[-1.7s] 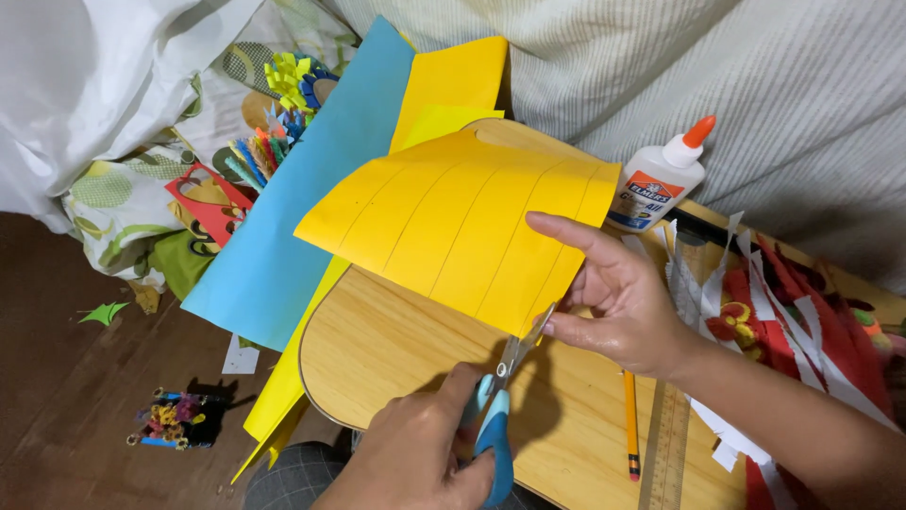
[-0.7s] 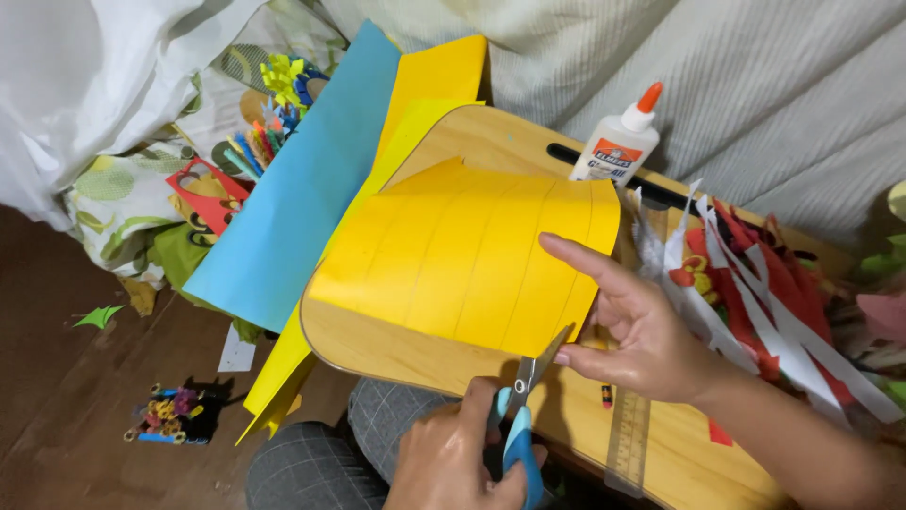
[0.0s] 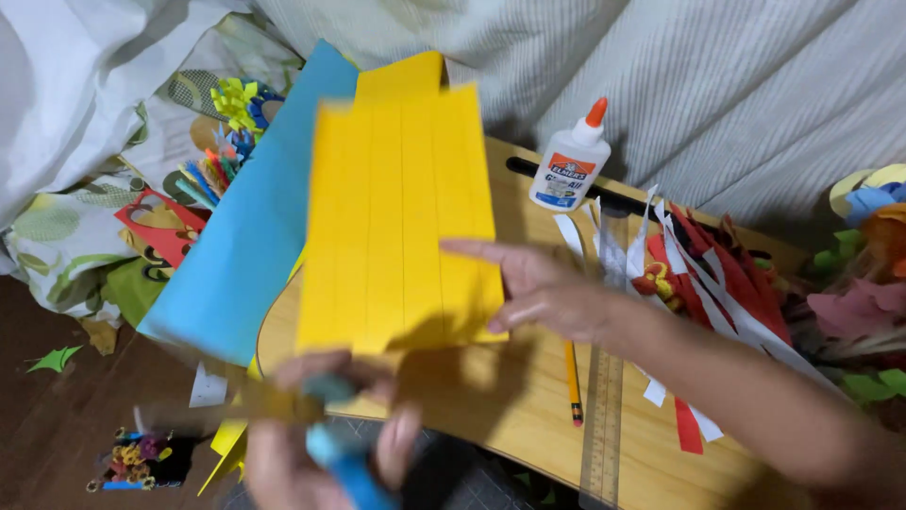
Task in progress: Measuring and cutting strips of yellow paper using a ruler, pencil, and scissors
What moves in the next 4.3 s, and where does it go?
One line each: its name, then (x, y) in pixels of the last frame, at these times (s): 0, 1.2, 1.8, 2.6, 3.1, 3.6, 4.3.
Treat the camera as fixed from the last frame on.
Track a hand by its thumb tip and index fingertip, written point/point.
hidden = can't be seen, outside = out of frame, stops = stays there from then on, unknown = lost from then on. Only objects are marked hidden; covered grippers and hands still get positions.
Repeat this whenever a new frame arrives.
yellow paper sheet with pencil lines: (401, 220) (420, 275) (484, 302) (497, 306) (505, 308) (488, 277) (478, 269)
blue-handled scissors: (300, 411) (698, 77) outside outside (559, 230) (321, 221) (315, 238)
white glue bottle with orange cap: (571, 164) (675, 173) (903, 453) outside (894, 498) stops
left hand: (412, 401)/(345, 357) (705, 139)/(686, 93) outside outside (608, 275)/(589, 232) (349, 245)/(335, 228) (347, 270)/(311, 224)
right hand: (498, 332)/(444, 247) (498, 422)/(462, 350) (533, 458)/(523, 424) unknown

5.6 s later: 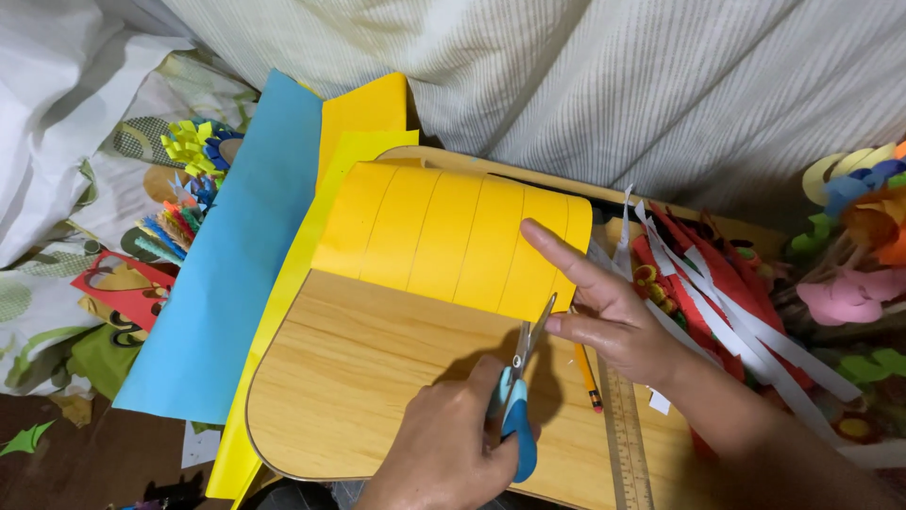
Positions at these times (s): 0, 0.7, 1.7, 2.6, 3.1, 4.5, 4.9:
yellow paper sheet with pencil lines: (456, 227) (421, 210) (441, 209) (437, 200) (431, 208) (424, 219) (423, 222)
blue-handled scissors: (515, 373) (487, 331) (495, 317) (490, 321) (490, 326) (487, 340) (489, 345)
left hand: (514, 432)/(506, 393) (490, 385)/(497, 341) (499, 370)/(481, 349) (491, 375)/(480, 354) (487, 381)/(481, 354) (487, 392)/(483, 370) (485, 402)/(487, 376)
right hand: (548, 323)/(531, 232) (517, 278)/(485, 205) (531, 279)/(502, 207) (515, 290)/(506, 200) (514, 298)/(503, 204) (511, 312)/(496, 209) (508, 312)/(494, 213)

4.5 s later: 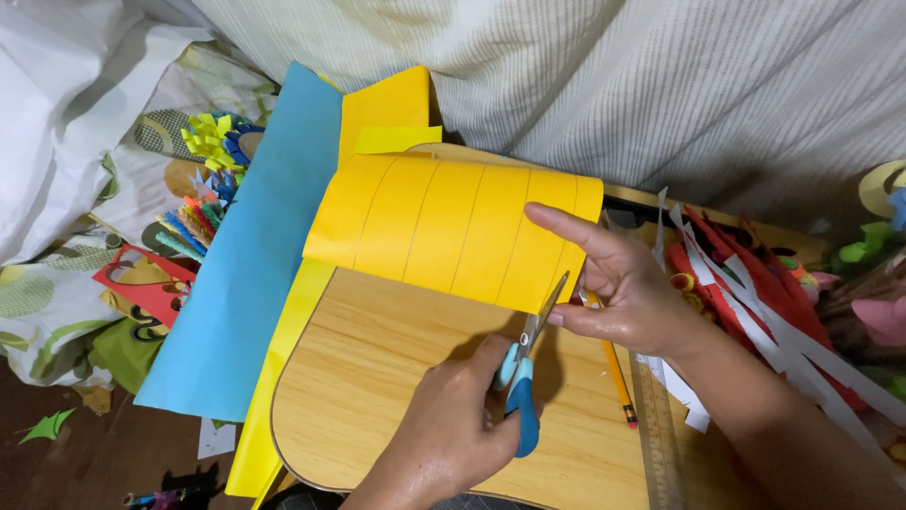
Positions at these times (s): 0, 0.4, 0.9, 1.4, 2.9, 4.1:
yellow paper sheet with pencil lines: (456, 222) (455, 226) (449, 232) (454, 233) (436, 254) (429, 269)
blue-handled scissors: (521, 351) (522, 357) (520, 363) (516, 372) stops
left hand: (522, 407)/(516, 382) (519, 416)/(521, 389) (514, 422)/(512, 409) (507, 432)/(510, 415) (510, 424)/(520, 397) (499, 430)/(485, 432)
right hand: (546, 322)/(532, 213) (543, 322)/(531, 217) (539, 327)/(525, 221) (550, 303)/(538, 204) (530, 329)/(517, 229) (530, 335)/(512, 235)

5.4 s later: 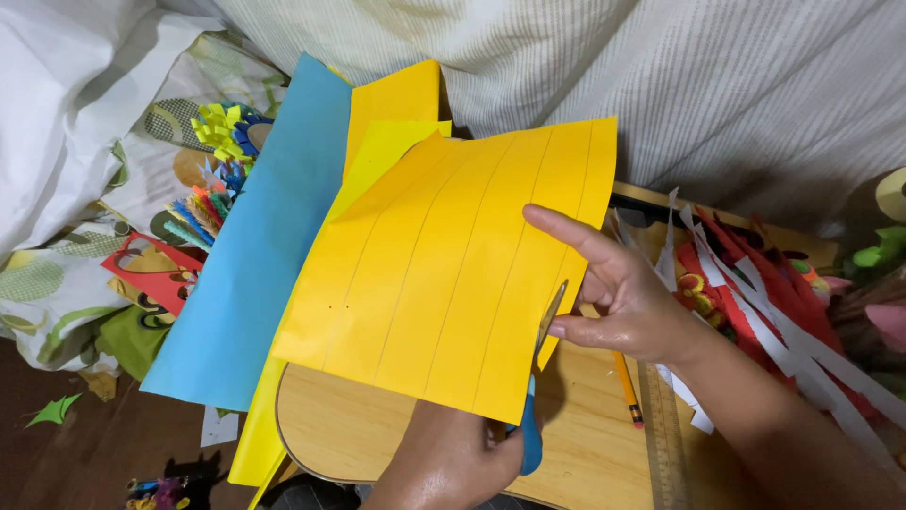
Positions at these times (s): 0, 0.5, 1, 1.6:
blue-handled scissors: (532, 377) (510, 368) (526, 372) (534, 372)
left hand: (510, 421)/(518, 410) (535, 415)/(524, 439) (507, 427)/(500, 415) (510, 436)/(513, 417)
right hand: (545, 330)/(530, 217) (526, 306)/(508, 250) (542, 315)/(528, 210) (546, 322)/(531, 213)

